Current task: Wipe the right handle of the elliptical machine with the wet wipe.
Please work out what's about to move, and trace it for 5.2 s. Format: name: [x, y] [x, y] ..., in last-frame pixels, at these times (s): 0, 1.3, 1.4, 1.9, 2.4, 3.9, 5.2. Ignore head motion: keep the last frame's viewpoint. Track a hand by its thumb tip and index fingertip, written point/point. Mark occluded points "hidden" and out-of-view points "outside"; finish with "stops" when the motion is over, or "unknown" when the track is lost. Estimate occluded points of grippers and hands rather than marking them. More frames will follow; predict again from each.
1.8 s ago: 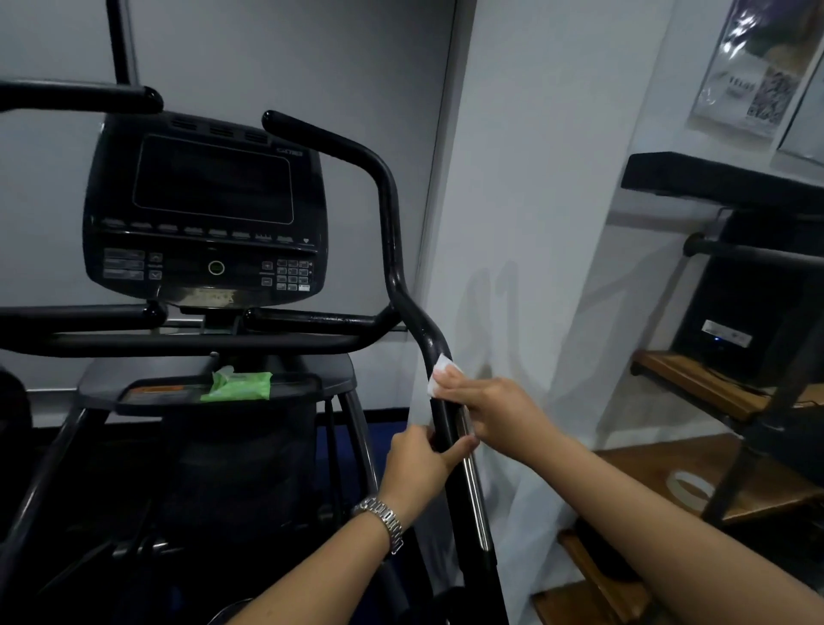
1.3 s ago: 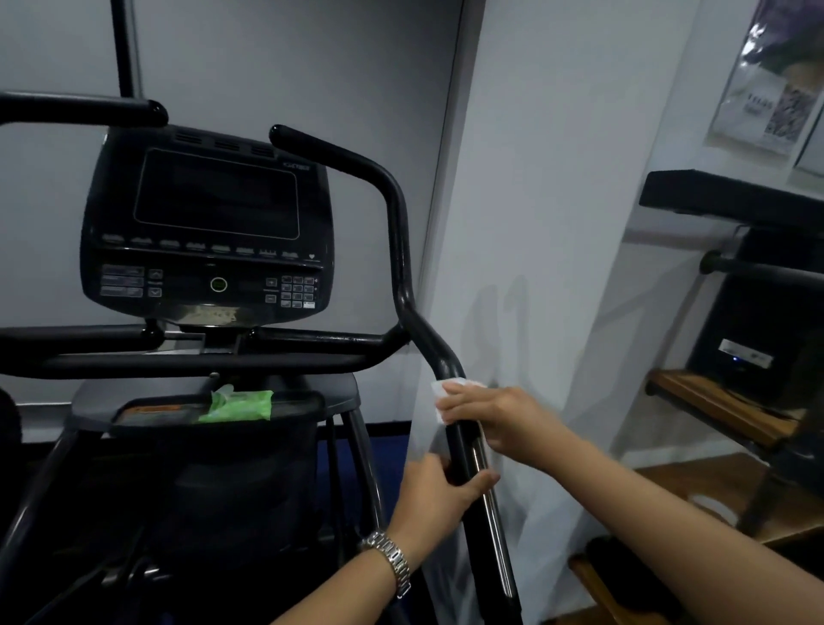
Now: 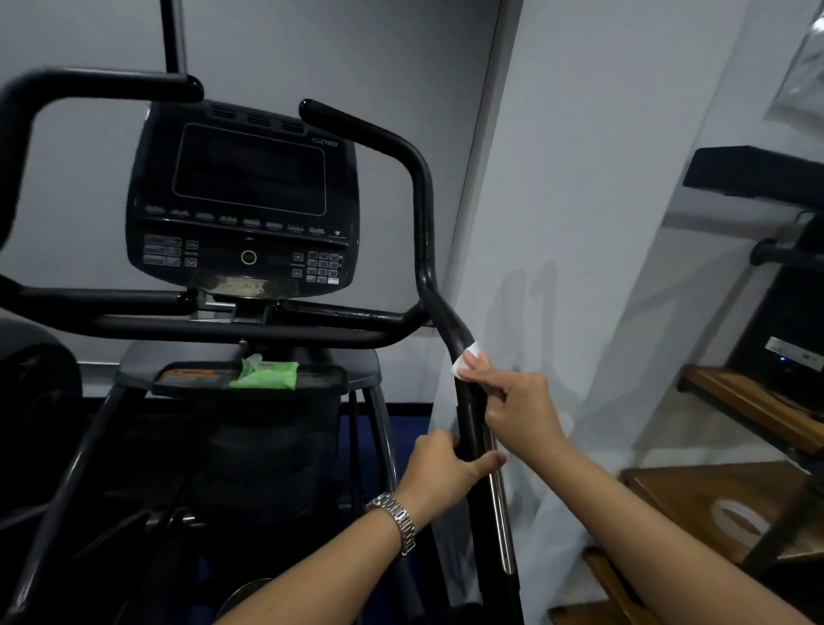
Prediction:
white wet wipe: [466, 360] [446, 321] [451, 323] [443, 322] [430, 313] [432, 319] [420, 302]
left hand: [507, 452]/[471, 465] [456, 409]/[470, 384] [457, 406]/[470, 383] [465, 406]/[474, 387] [464, 400]/[472, 386] [309, 303]/[300, 294] [307, 302]/[292, 303]
right hand: [492, 395]/[460, 371] [479, 332]/[445, 327] [479, 328]/[450, 326] [479, 316]/[443, 325] [458, 305]/[429, 321] [469, 315]/[437, 333] [442, 297]/[422, 310]

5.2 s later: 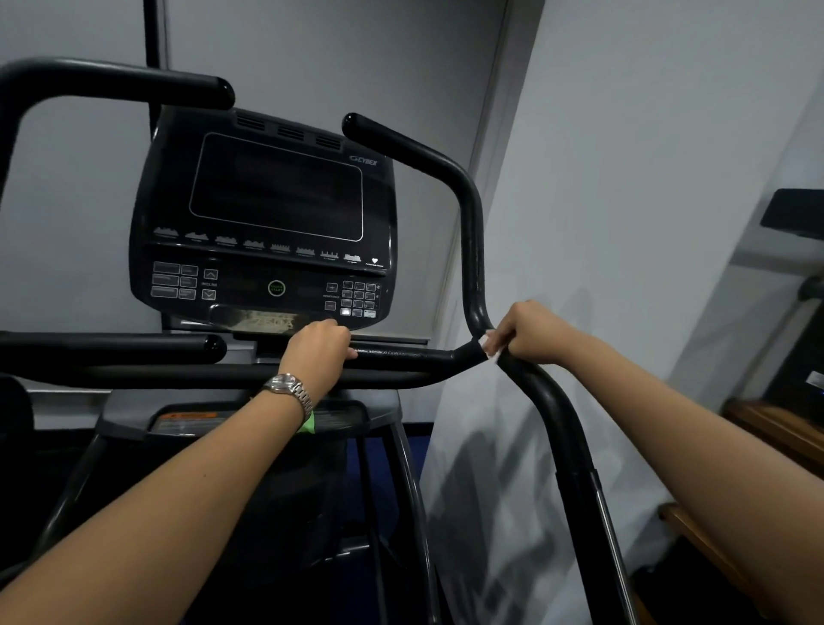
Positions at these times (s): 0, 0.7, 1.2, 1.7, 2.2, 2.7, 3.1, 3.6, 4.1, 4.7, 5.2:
white wet wipe: [488, 345] [489, 342] [482, 332] [483, 326] [461, 320] [423, 346] [405, 342] [410, 347] [405, 346] [369, 340] [364, 342]
left hand: [356, 345]/[337, 346] [357, 344]/[338, 344] [357, 343]/[335, 346] [360, 338]/[336, 349] [330, 353]/[343, 316] [331, 354]/[342, 319] [329, 353]/[341, 320] [327, 354]/[338, 320] [327, 352]/[339, 330] [329, 355]/[339, 323] [329, 359]/[335, 322]
right hand: [514, 341]/[492, 354] [509, 339]/[488, 347] [489, 331]/[479, 332] [487, 329]/[482, 329] [472, 320]/[461, 318] [435, 364]/[424, 350] [425, 360]/[403, 341] [429, 375]/[404, 344] [425, 371]/[400, 344] [388, 364]/[364, 337] [387, 368]/[362, 343]

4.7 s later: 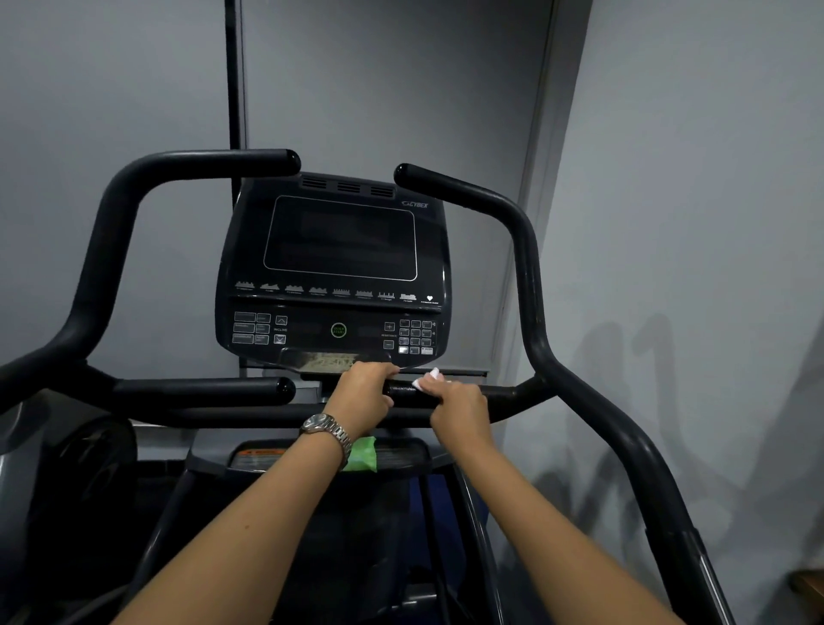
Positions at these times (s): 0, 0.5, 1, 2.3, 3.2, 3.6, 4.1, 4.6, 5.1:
white wet wipe: [427, 380] [423, 381] [419, 379] [391, 382] [433, 397] [487, 399] [528, 334] [547, 337] [536, 328]
left hand: [389, 396]/[398, 363] [389, 400]/[394, 363] [328, 386]/[322, 368] [289, 396]/[297, 390] [275, 411]/[285, 403] [288, 402]/[297, 392] [412, 388]/[411, 387] [444, 385]/[444, 381] [442, 387]/[439, 381]
right hand: [448, 404]/[422, 377] [447, 408]/[421, 383] [442, 397]/[415, 375] [396, 429]/[377, 381] [447, 430]/[442, 410] [510, 435]/[500, 410] [532, 331]/[539, 338] [555, 344]/[578, 364] [539, 333]/[532, 331]

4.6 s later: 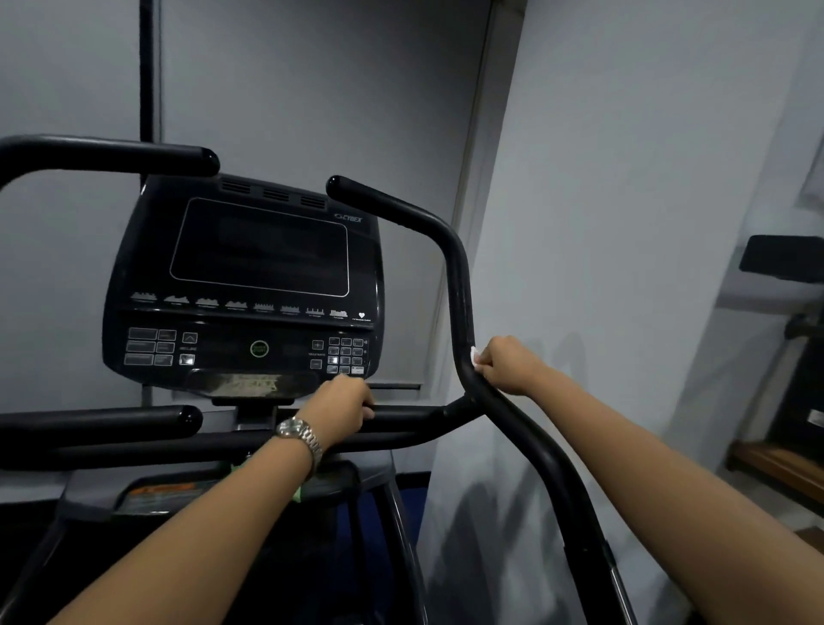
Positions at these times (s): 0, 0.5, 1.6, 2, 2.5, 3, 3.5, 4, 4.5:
white wet wipe: [475, 356] [465, 346] [460, 356] [460, 347] [460, 353] [461, 353] [463, 322] [467, 311] [467, 309]
right hand: [482, 362]/[504, 382] [468, 352]/[462, 349] [481, 366]/[460, 365] [464, 369]/[454, 360] [452, 380]/[456, 362] [459, 384]/[454, 355] [449, 362]/[459, 318] [461, 335]/[470, 301] [462, 330]/[468, 303]

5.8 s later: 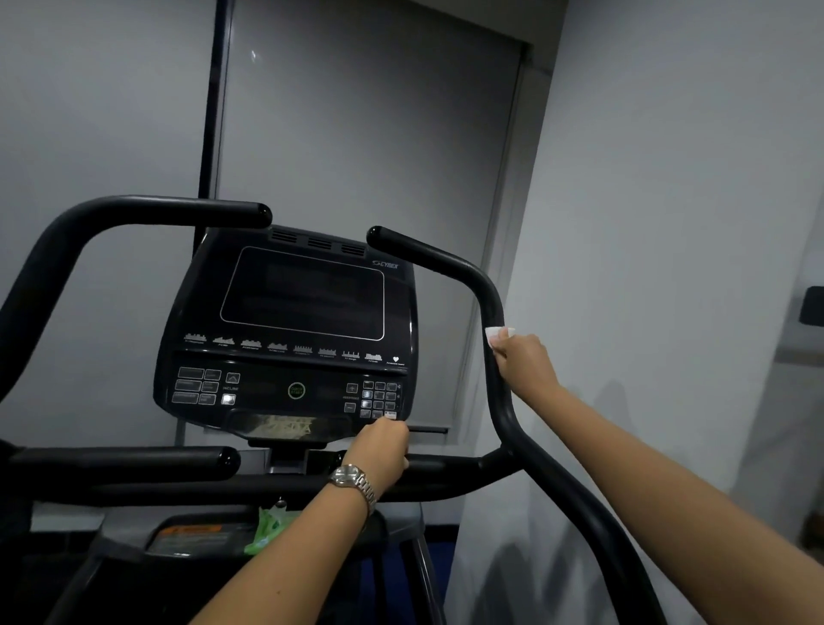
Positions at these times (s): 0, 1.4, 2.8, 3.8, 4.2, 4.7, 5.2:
white wet wipe: [497, 336] [494, 358] [491, 289] [471, 261] [462, 254] [452, 257] [456, 259]
left hand: [402, 455]/[399, 447] [372, 252]/[386, 225] [376, 254]/[387, 225] [375, 252]/[389, 228] [376, 253]/[389, 230] [371, 253]/[388, 226] [370, 252]/[390, 223]
right hand: [506, 348]/[503, 360] [502, 389]/[483, 382] [501, 313]/[484, 294] [486, 280]/[462, 263] [474, 263]/[453, 251] [470, 273]/[443, 256] [470, 265]/[449, 259]

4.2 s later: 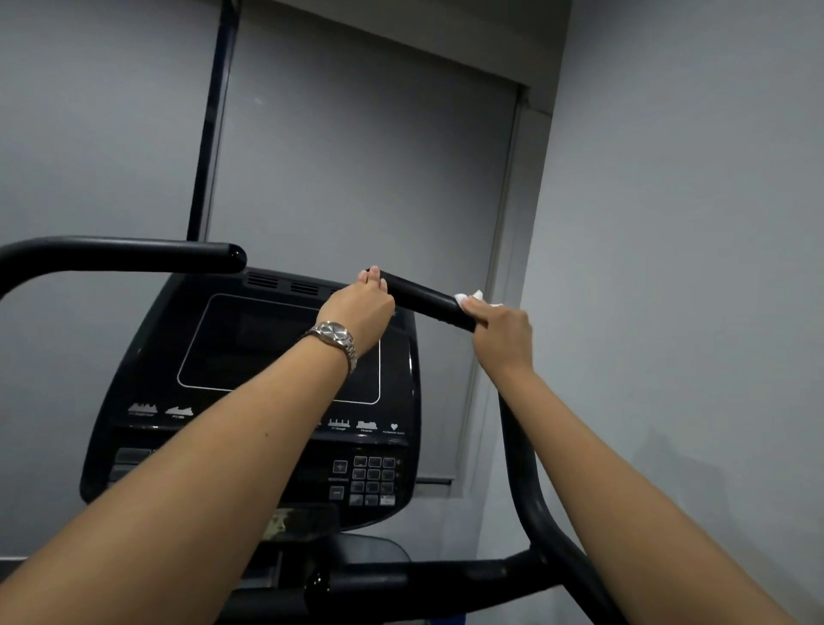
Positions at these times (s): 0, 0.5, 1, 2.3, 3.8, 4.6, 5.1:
white wet wipe: [471, 300] [460, 304] [464, 305] [389, 366] [493, 325] [427, 304] [458, 307]
left hand: [370, 301]/[385, 273] [363, 300]/[383, 268] [362, 300]/[386, 265] [381, 366]/[373, 375] [470, 324]/[473, 327] [397, 309]/[410, 306] [416, 316]/[440, 311]
right hand: [486, 311]/[460, 297] [481, 322]/[449, 302] [481, 313]/[457, 306] [460, 367]/[463, 359] [529, 387]/[512, 350] stops

